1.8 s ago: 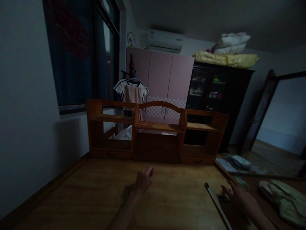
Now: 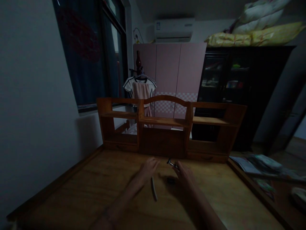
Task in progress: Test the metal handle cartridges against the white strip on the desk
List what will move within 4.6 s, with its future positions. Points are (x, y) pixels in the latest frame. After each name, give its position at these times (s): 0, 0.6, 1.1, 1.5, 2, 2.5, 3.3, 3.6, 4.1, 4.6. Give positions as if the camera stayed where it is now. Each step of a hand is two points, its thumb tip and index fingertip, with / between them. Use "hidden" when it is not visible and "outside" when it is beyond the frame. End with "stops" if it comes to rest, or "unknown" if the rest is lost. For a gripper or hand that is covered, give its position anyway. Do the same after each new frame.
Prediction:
metal razor handle: (175, 166) (176, 168) (176, 170) (174, 169) (184, 162) (183, 164) (182, 166) (180, 167) (180, 163) (179, 164)
long white strip-like stick: (153, 188) (153, 188) (153, 188) (153, 188) (153, 188) (153, 188) (155, 190) (157, 182) (159, 163) (161, 163)
dark razor cartridge head: (169, 162) (170, 166) (170, 167) (167, 165) (173, 177) (173, 179) (171, 179) stops
left hand: (159, 162)/(160, 165) (169, 166)/(171, 168) (168, 165)/(171, 167) (166, 164)/(168, 166) (174, 177)/(175, 177) (173, 183)/(173, 184) (160, 175)/(156, 175) (158, 175)/(155, 177) (156, 163)/(157, 165) (159, 165)/(161, 160)
right hand: (174, 167)/(174, 166) (174, 169)/(177, 173) (175, 169)/(178, 174) (174, 169)/(176, 175) (183, 162)/(184, 166) (181, 164)/(182, 166) (182, 166)/(181, 162) (180, 168)/(180, 161) (180, 165)/(180, 162) (178, 166)/(178, 165)

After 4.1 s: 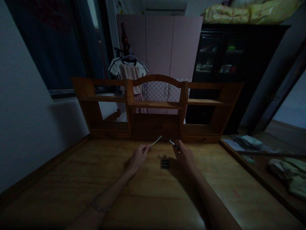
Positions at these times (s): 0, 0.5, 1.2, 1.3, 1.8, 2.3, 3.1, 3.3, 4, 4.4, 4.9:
left hand: (149, 147)/(150, 149) (152, 149)/(154, 144) (153, 149)/(155, 146) (150, 147)/(153, 145) (152, 149)/(154, 148) (147, 146)/(150, 144) (153, 150)/(154, 149) (152, 150)/(154, 150) (153, 150)/(156, 150) (153, 150)/(156, 150) (151, 148)/(152, 147)

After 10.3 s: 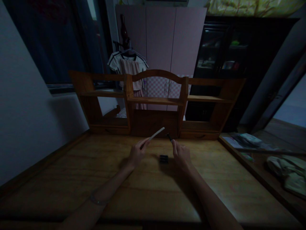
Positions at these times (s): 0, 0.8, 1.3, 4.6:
metal razor handle: (171, 139) (171, 139) hidden (167, 144)

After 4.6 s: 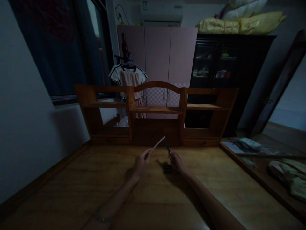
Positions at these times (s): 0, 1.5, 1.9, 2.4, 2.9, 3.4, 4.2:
long white strip-like stick: (154, 147) (154, 148) (155, 148) (159, 153) (158, 151) stops
left hand: (151, 152)/(153, 150) (152, 153)/(152, 150) (153, 153)/(154, 150) (157, 156)/(158, 154) (156, 155)/(156, 153) stops

